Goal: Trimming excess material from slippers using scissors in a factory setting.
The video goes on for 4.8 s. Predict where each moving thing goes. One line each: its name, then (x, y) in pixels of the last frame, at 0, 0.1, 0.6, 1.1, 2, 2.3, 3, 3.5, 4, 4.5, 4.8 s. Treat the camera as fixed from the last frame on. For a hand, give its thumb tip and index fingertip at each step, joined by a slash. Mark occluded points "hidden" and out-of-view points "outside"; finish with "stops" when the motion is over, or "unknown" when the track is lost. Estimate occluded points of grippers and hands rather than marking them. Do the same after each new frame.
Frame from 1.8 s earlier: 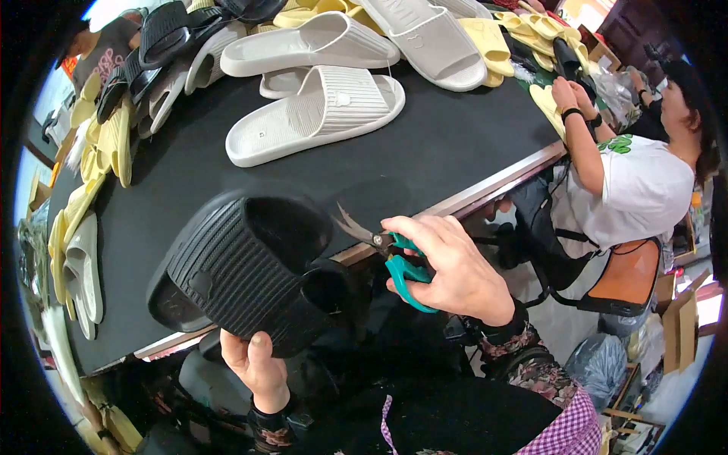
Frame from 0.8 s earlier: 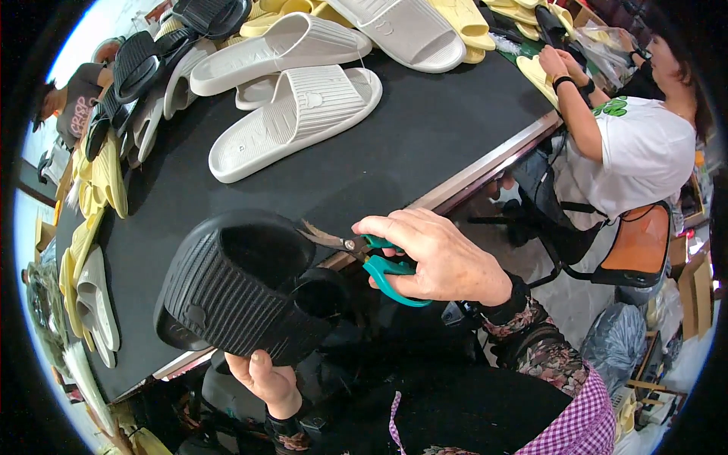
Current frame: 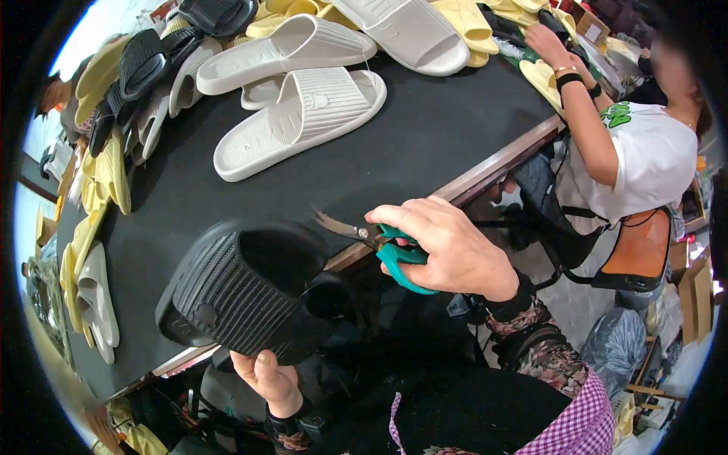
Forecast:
teal-handled scissors: (383, 242) (379, 248) (374, 237) (377, 232) (491, 221) (502, 228) (392, 198) (284, 202) (290, 199) stops
pair of black slippers: (250, 290) (250, 290) (254, 288) (262, 278) (314, 93) outside (339, 19) stops
stack of clear plastic bags: (84, 380) (84, 380) (84, 380) (84, 380) (84, 380) (84, 380) (84, 380) (84, 380) (130, 423) (150, 405) (151, 411)
left hand: (263, 358)/(237, 319) (264, 357)/(238, 318) (268, 354)/(240, 316) (275, 336)/(265, 318) (336, 98)/(311, 58) outside (76, 357)/(63, 334) (133, 388)/(145, 364) (134, 411)/(145, 370) (172, 383)/(170, 363) (185, 388)/(178, 365)
right hand: (391, 258)/(379, 219) (393, 266)/(378, 224) (387, 251)/(371, 212) (376, 246)/(362, 208) (480, 232)/(493, 193) (490, 233)/(496, 195) (403, 221)/(386, 171) (301, 212)/(279, 187) (220, 392)/(174, 356) (262, 387)/(233, 376) (233, 355)/(200, 309)

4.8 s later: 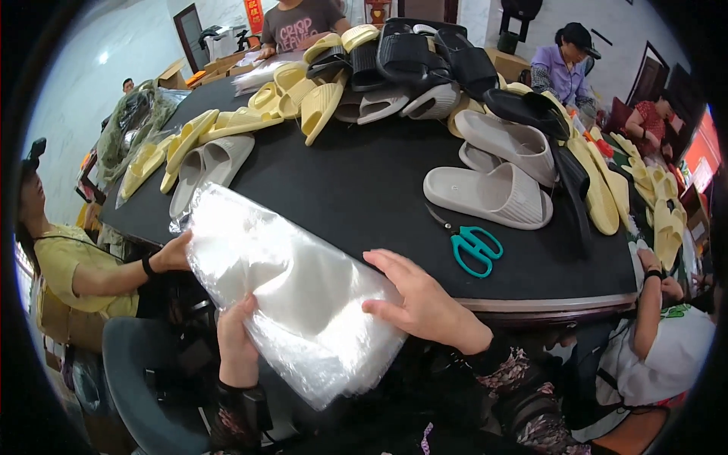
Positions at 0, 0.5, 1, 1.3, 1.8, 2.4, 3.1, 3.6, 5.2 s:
stack of clear plastic bags: (293, 290) (394, 207) (575, 208) (624, 205) (623, 246) (624, 252) (624, 248) (651, 234) (699, 200)
left hand: (257, 297)/(263, 276) (316, 258)/(320, 227) (457, 204)/(473, 203) (463, 184)/(469, 185) (389, 154)/(393, 155) (403, 171)/(408, 173) (409, 180)/(417, 182) (410, 179)/(416, 183) (406, 167)/(411, 173)
right hand: (370, 307)/(371, 258) (425, 321)/(407, 282) (564, 289)/(561, 262) (629, 255)/(627, 243) (631, 264)/(629, 257) (633, 272)/(630, 265) (637, 273)/(634, 264) (646, 278)/(641, 268) (491, 264)/(493, 241)

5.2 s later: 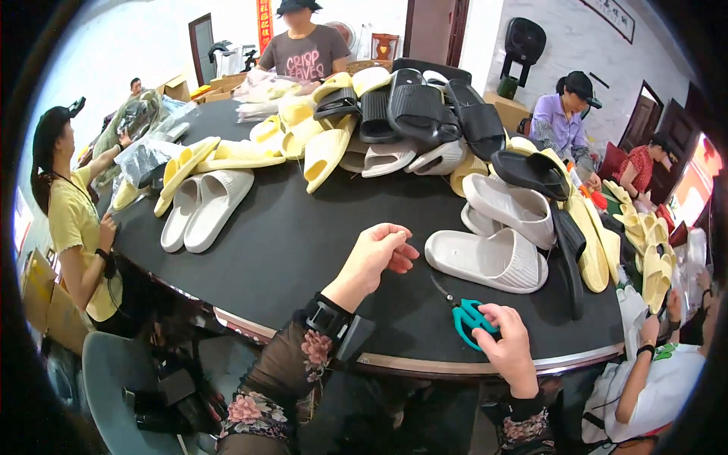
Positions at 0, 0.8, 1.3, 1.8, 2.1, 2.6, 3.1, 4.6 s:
teal-handled scissors: (466, 316) (501, 311) (494, 316) (492, 318) (494, 317) (494, 315) (491, 320) (496, 311)
pair of light grey slippers: (207, 207) (207, 207) (207, 207) (207, 207) (206, 207) (218, 209) (246, 240) (489, 292)
left hand: (405, 231)/(409, 236) (359, 208)/(363, 207) (218, 198)/(211, 190) (212, 199)/(198, 191) (211, 196)/(197, 186) (214, 196)/(208, 194) (223, 228)/(221, 226) (406, 272)/(398, 246)
right hand: (482, 330)/(486, 308) (502, 338)/(495, 301) (495, 339)/(496, 303) (492, 340)/(496, 306) (498, 339)/(498, 304) (502, 339)/(497, 304) (492, 343)/(493, 310) (490, 336)/(498, 298)

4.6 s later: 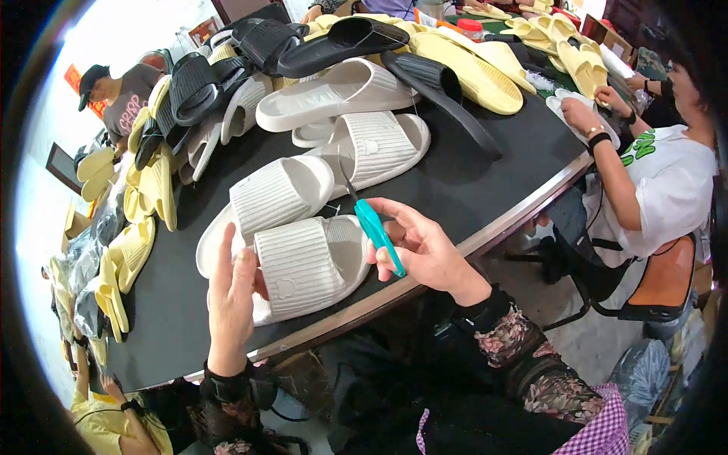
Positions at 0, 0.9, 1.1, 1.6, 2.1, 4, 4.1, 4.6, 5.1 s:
teal-handled scissors: (369, 222) (425, 317) (432, 343) (429, 357) (428, 357) (417, 331) (417, 330) (424, 314) (411, 305)
pair of light grey slippers: (284, 237) (321, 290) (330, 289) (333, 288) (329, 293) (319, 289) (318, 289) (315, 288) (307, 291)
left hand: (247, 252)/(238, 228) (307, 329)/(273, 286) (319, 327)/(283, 288) (320, 324)/(280, 289) (319, 323)/(281, 288) (328, 333)/(282, 298) (327, 336)/(282, 300) (331, 339)/(287, 301) (336, 341)/(295, 300)
right hand: (379, 255)/(365, 204) (456, 368)/(405, 300) (465, 394)/(408, 324) (440, 393)/(421, 333) (438, 386)/(426, 334) (423, 354)/(420, 310) (424, 353)/(420, 309) (432, 338)/(427, 287) (422, 327)/(415, 277)

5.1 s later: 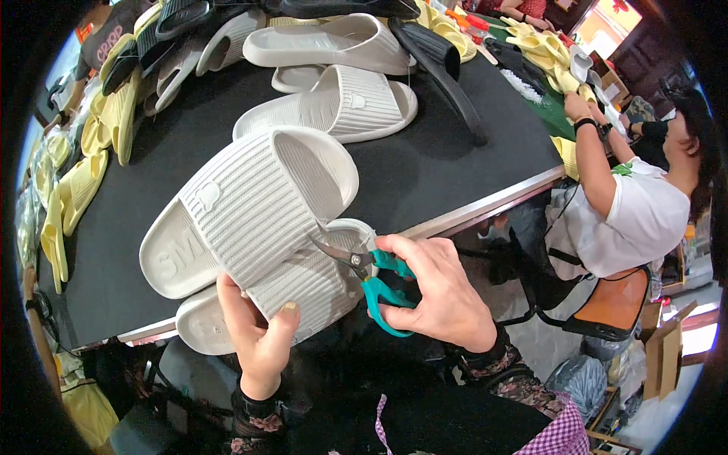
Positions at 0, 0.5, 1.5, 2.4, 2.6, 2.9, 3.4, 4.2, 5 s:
teal-handled scissors: (375, 275) (375, 258) (365, 237) (363, 221) (363, 216) (364, 213) (376, 203) (413, 194) (390, 159)
pair of light grey slippers: (264, 241) (263, 238) (261, 237) (261, 241) (263, 243) (265, 244) (267, 247) (258, 255) (248, 262)
left hand: (287, 306)/(245, 253) (289, 309)/(247, 254) (288, 313)/(246, 257) (292, 314)/(251, 262) (298, 316)/(261, 265) (298, 314)/(262, 263) (297, 316)/(259, 267) (316, 304)/(282, 259) (311, 287)/(278, 240)
right hand: (382, 302)/(385, 245) (382, 287)/(383, 230) (374, 271)/(370, 215) (372, 256)/(376, 190) (378, 252)/(378, 184) (377, 245)/(378, 186) (386, 235)/(390, 171) (410, 215)/(416, 164) (392, 162)/(390, 134)

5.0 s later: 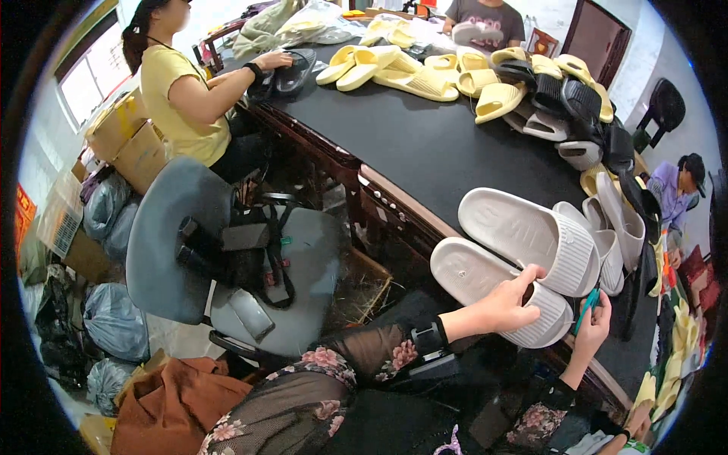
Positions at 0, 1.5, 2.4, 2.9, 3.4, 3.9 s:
pair of light grey slippers: (518, 264) (519, 271) (581, 236) (597, 234) (591, 237) (560, 232)
left hand: (533, 310)/(540, 274) (511, 291)/(508, 254) (572, 209)/(573, 207) (592, 214)/(596, 205) (580, 233)/(580, 212) (537, 182)/(540, 183)
right hand: (590, 304)/(601, 291) (573, 302)/(591, 291) (578, 310)/(592, 295) (592, 312)/(605, 304) stops

